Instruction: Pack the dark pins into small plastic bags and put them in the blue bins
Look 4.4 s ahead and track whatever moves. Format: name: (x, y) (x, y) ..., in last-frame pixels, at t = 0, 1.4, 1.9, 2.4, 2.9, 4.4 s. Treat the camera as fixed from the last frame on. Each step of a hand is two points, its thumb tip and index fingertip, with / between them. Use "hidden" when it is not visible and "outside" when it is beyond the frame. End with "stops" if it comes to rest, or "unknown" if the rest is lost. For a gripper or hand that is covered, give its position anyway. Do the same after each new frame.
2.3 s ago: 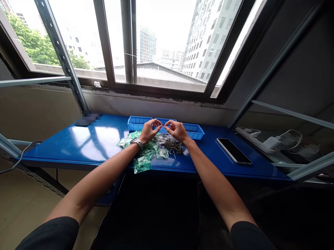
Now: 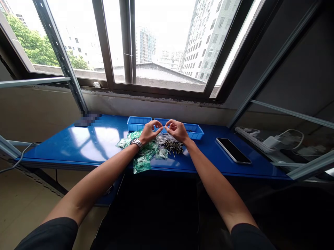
dark metal pin: hidden hidden hidden hidden (180, 141) (163, 127)
right hand: (164, 129)/(166, 128) (164, 129)/(165, 130) (164, 128)/(165, 128) (167, 130)/(167, 130) (180, 140)/(184, 143) (163, 128)/(164, 128)

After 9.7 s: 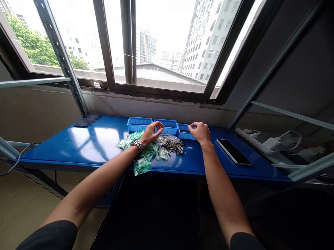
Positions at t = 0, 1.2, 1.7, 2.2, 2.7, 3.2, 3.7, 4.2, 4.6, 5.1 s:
dark metal pin: hidden (181, 153) (164, 127) stops
right hand: (188, 126)/(189, 128) (182, 152)/(183, 153) (165, 129)/(166, 129) stops

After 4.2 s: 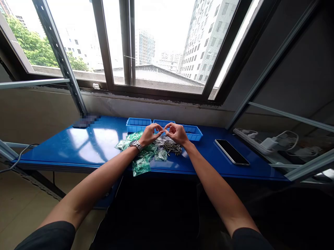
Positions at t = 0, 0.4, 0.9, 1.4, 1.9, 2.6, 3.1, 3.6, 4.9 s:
dark metal pin: (164, 130) (164, 129) (164, 129) (163, 130) (164, 130) (182, 124) hidden hidden hidden
dark metal pin: hidden hidden hidden hidden hidden hidden hidden (168, 154) (163, 127)
right hand: (164, 131)/(165, 131) (164, 131)/(165, 131) (164, 131)/(165, 131) (163, 132)/(164, 132) (164, 131)/(165, 130) (181, 125)/(182, 125) (174, 141)/(176, 144) (169, 154)/(171, 154) (163, 129)/(165, 129)

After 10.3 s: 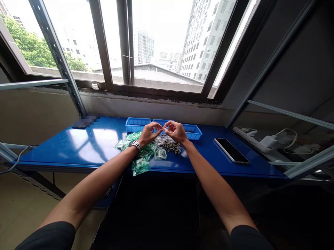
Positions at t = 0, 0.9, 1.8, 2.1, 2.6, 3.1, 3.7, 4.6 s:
dark metal pin: (163, 128) (179, 123) hidden hidden hidden hidden hidden hidden
dark metal pin: hidden hidden hidden hidden (165, 142) (167, 139) (165, 130) (163, 130)
right hand: (163, 129)/(164, 129) (179, 123)/(180, 123) (167, 138)/(169, 140) (165, 140)/(168, 141) (165, 144)/(168, 145) (167, 142)/(168, 143) (164, 130)/(166, 131) (164, 131)/(165, 131)

